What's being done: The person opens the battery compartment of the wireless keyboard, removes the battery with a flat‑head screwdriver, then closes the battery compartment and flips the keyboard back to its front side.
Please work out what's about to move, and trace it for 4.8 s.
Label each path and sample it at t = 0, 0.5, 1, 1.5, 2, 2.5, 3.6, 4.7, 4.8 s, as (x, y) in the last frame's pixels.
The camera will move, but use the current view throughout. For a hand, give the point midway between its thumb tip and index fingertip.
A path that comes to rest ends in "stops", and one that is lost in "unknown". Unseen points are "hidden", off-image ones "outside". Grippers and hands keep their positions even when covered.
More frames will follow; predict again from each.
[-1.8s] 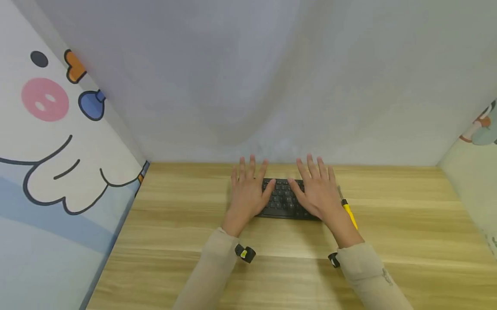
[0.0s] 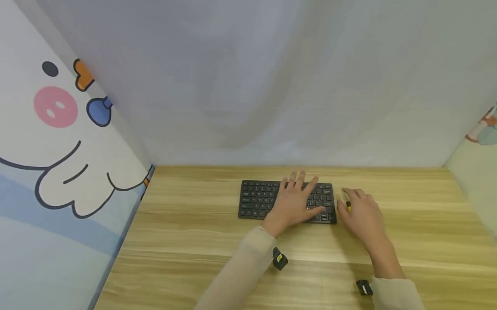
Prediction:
black wireless keyboard: (286, 202) (286, 201) (286, 201) (284, 203) (285, 203) (288, 202) (294, 190) (288, 184) (287, 184)
left hand: (314, 189) (318, 196) (320, 199) (319, 202) (321, 199) (325, 196) (319, 176) (296, 163) (292, 162)
right hand: (333, 192) (341, 204) stops

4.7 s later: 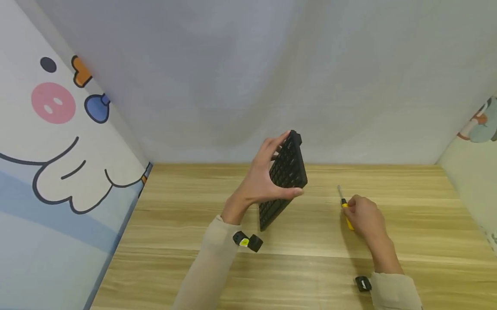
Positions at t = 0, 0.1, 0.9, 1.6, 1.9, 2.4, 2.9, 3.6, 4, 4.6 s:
black wireless keyboard: (283, 179) (283, 179) (270, 182) (271, 183) (274, 184) (274, 186) (272, 187) (264, 199) (264, 203) (267, 208)
left hand: (291, 158) (287, 157) (264, 157) (260, 159) (259, 159) (254, 158) (246, 162) (224, 185) (220, 192) (220, 201)
right hand: (338, 205) (339, 205) (329, 196) (287, 209) (283, 213) (281, 215) (290, 212) (297, 212) (300, 212) (304, 211)

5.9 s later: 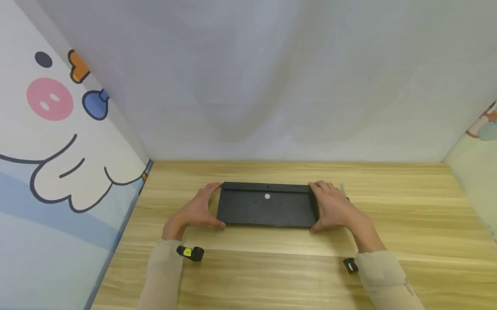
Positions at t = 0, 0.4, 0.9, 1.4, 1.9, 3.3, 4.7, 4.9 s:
left hand: (223, 200) (224, 198) (225, 201) (227, 198) (237, 191) (267, 189) stops
right hand: (303, 202) (302, 198) (301, 200) (302, 200) (299, 192) (290, 186) stops

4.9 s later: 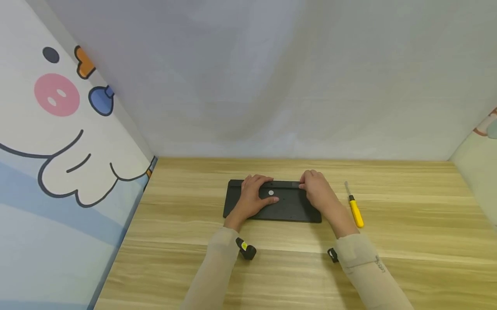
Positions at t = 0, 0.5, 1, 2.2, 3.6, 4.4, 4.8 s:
right hand: (296, 182) (296, 181) (297, 180) (298, 173) (296, 174) (310, 174) (326, 180)

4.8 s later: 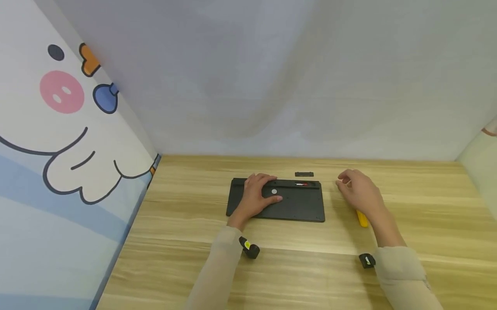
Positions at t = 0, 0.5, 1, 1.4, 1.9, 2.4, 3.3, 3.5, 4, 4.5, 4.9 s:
yellow-handled flat-head screwdriver: (360, 214) (360, 214) (358, 205) (360, 203) (355, 193) (346, 187) (335, 182) (330, 182) (326, 180) (320, 180) (317, 179)
right hand: (330, 179) (343, 190) (347, 203) (350, 202) (344, 193) (336, 187) (323, 181) (319, 182) (315, 182) (311, 181) (310, 181)

